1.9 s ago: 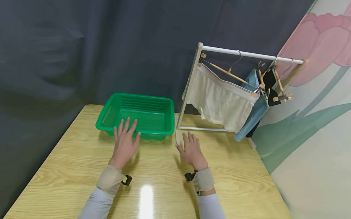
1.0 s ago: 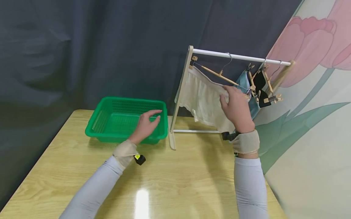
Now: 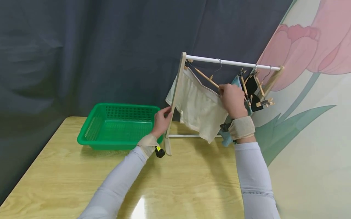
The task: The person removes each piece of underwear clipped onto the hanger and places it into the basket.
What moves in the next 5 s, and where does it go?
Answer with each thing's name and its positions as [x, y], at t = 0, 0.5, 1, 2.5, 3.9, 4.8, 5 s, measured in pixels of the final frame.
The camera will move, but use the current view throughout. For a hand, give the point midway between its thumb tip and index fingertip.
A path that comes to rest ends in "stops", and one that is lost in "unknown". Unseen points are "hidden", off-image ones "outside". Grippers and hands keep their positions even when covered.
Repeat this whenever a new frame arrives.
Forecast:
white underwear: [199, 106] [197, 106] [198, 103] [202, 153] [172, 161] [160, 157] [159, 155]
wooden clip hanger: [211, 81] [208, 80] [212, 76] [209, 133] [172, 135] [158, 131] [156, 131]
left hand: [176, 109] [177, 110] [177, 111] [171, 110] [168, 135] [154, 132] [152, 132]
right hand: [224, 91] [222, 91] [226, 88] [224, 142] [189, 139] [188, 130] [191, 127]

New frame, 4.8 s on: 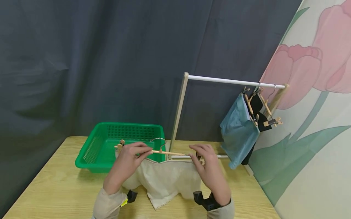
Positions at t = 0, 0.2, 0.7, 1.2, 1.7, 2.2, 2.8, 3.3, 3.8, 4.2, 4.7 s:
white underwear: [163, 181] [162, 179] [163, 177] [163, 173] [163, 173] [145, 195] [145, 197] [147, 197] [147, 196] [143, 193] [142, 191]
left hand: [157, 153] [155, 152] [153, 151] [152, 149] [152, 149] [154, 149] [155, 149] [159, 151] [158, 147] [140, 138] [136, 139]
right hand: [192, 151] [196, 147] [194, 148] [194, 148] [195, 147] [196, 148] [191, 143] [172, 152] stops

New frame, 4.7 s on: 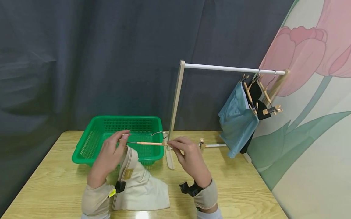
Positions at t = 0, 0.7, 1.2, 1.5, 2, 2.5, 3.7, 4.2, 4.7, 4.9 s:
white underwear: [140, 186] [139, 185] [139, 185] [139, 186] [143, 194] stops
wooden clip hanger: [165, 144] [165, 144] [166, 144] [165, 144] [165, 144] [167, 144] [213, 145] [218, 126] [216, 98] [215, 89]
left hand: [133, 134] [135, 137] [134, 137] [133, 137] [133, 137] [138, 132] [172, 124] [176, 121] stops
right hand: [173, 146] [173, 146] [173, 145] [173, 145] [173, 146] [177, 146] [221, 149] [226, 129] [224, 99] [223, 91]

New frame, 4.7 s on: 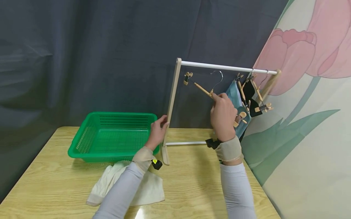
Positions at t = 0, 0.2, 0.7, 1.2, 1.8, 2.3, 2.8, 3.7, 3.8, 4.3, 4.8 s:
white underwear: [140, 187] [140, 187] [140, 187] [140, 187] [140, 187] [140, 187] [140, 187] [117, 183] [118, 183] [123, 185] [128, 190]
wooden clip hanger: [211, 96] [210, 87] [207, 86] stops
left hand: [173, 119] [173, 119] [173, 120] [173, 120] [172, 121] [143, 127] [99, 133] [81, 138] stops
right hand: [219, 97] [217, 89] [213, 87] [212, 89] [211, 90] [182, 125] [137, 193] [139, 182] [139, 183] [136, 178] [143, 181]

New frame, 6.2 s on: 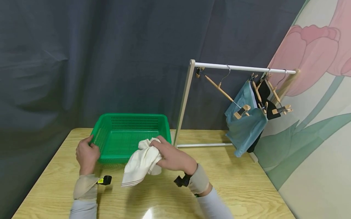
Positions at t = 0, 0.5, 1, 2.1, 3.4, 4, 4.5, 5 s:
white underwear: [141, 161] [144, 132] [143, 134] [144, 146] [148, 146] stops
left hand: [94, 140] [94, 139] [93, 140] [93, 139] [128, 141] [167, 139] [177, 129] [182, 124]
right hand: [153, 156] [154, 128] [152, 126] [156, 142] [176, 156] [227, 145] [258, 121] [266, 100]

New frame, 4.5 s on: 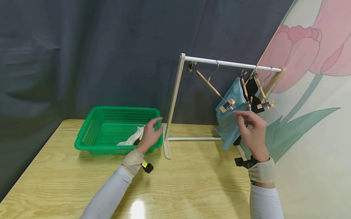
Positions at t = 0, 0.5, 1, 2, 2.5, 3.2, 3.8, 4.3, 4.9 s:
light blue underwear: [230, 116] [230, 116] [230, 116] [227, 115] [225, 119] [216, 142] [212, 147] [208, 149] [202, 157]
wooden clip hanger: [245, 88] [245, 88] [244, 88] [244, 83] [241, 90] [223, 117] [214, 126] [208, 129] [197, 132]
left hand: [167, 121] [173, 117] [176, 113] [176, 113] [176, 113] [176, 113] [176, 113] [177, 116] [189, 131]
right hand: [242, 115] [251, 95] [249, 95] [252, 95] [252, 103] [248, 126] [246, 133] [245, 135] [236, 133]

